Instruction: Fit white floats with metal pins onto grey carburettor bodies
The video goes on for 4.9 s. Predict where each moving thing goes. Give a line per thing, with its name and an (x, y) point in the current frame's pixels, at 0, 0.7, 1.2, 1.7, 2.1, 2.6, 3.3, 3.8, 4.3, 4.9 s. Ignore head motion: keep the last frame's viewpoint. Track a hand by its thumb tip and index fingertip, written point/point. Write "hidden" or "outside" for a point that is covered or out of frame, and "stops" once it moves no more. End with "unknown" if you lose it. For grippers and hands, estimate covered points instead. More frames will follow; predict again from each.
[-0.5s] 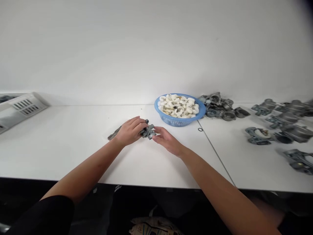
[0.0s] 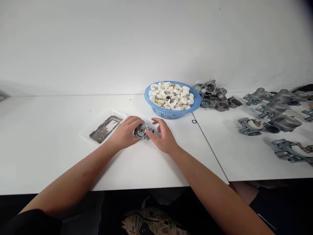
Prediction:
grey carburettor body: (143, 131) (142, 128) (143, 131) (144, 132) (145, 128) (146, 125) (144, 128) (143, 128) (143, 130) (143, 133)
white plastic float: hidden hidden hidden hidden hidden (171, 102) (168, 111) (151, 115) (148, 122) (144, 125)
left hand: (137, 132)/(145, 125) (136, 133)/(141, 121) (134, 137)/(142, 121) (146, 143)/(146, 129) (147, 137)/(145, 121) (149, 133)/(143, 122) (148, 135)/(141, 126) (147, 135)/(142, 124) (145, 138)/(142, 126) (146, 141)/(142, 130)
right hand: (145, 132)/(151, 120) (144, 138)/(148, 131) (143, 138)/(155, 140) (148, 134)/(156, 139) (165, 95)/(168, 96) (168, 106)/(172, 103) (171, 111)/(163, 107) (150, 118)/(150, 113) (151, 116)/(150, 117) (147, 117)/(150, 123)

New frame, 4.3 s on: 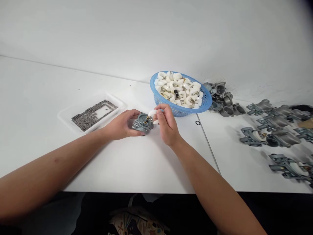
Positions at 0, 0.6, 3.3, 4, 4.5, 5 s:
white plastic float: (153, 116) (147, 118) (149, 120) (153, 121) (151, 120) (149, 119)
right hand: (158, 109)/(155, 110) (152, 110)/(153, 118) (145, 129)/(143, 120) (149, 132)/(151, 118) (149, 127)/(147, 115) (150, 127)/(147, 113)

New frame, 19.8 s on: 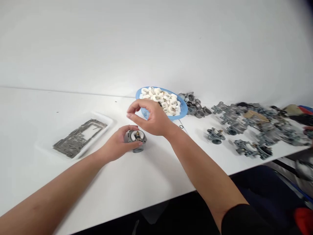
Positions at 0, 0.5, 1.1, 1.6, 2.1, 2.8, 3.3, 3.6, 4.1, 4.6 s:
thin metal pin: hidden hidden hidden (142, 117) (149, 133) (146, 140) (144, 139) (143, 140) (142, 140) (142, 143)
right hand: (129, 113)/(130, 115) (105, 122)/(99, 123) (97, 130)/(96, 130) (150, 122)/(143, 119) (152, 136)/(148, 133) (147, 141)/(148, 138) (146, 141)/(146, 133) (146, 142)/(147, 137) (146, 142)/(146, 139) (146, 143)/(145, 145)

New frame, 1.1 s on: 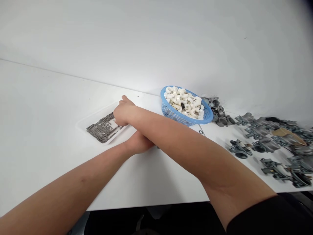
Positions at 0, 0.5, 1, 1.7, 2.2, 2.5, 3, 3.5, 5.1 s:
grey carburettor body: (158, 137) (159, 136) (162, 137) (162, 137) (161, 138) (161, 138) (162, 139) hidden (160, 144)
white plastic float: hidden (160, 132) (162, 131) (162, 132) (162, 133) (162, 133) (163, 134) hidden (161, 138)
thin metal pin: hidden (175, 117) (174, 134) (171, 140) (170, 139) (170, 140) (169, 140) (169, 142) (169, 146)
right hand: (123, 121)/(124, 122) (182, 124)/(176, 120) (177, 138)/(173, 134) (173, 141)/(174, 138) (172, 142)/(173, 133) (173, 142)/(174, 137) (172, 142)/(172, 140) (173, 143)/(172, 145) (173, 147)/(175, 149)

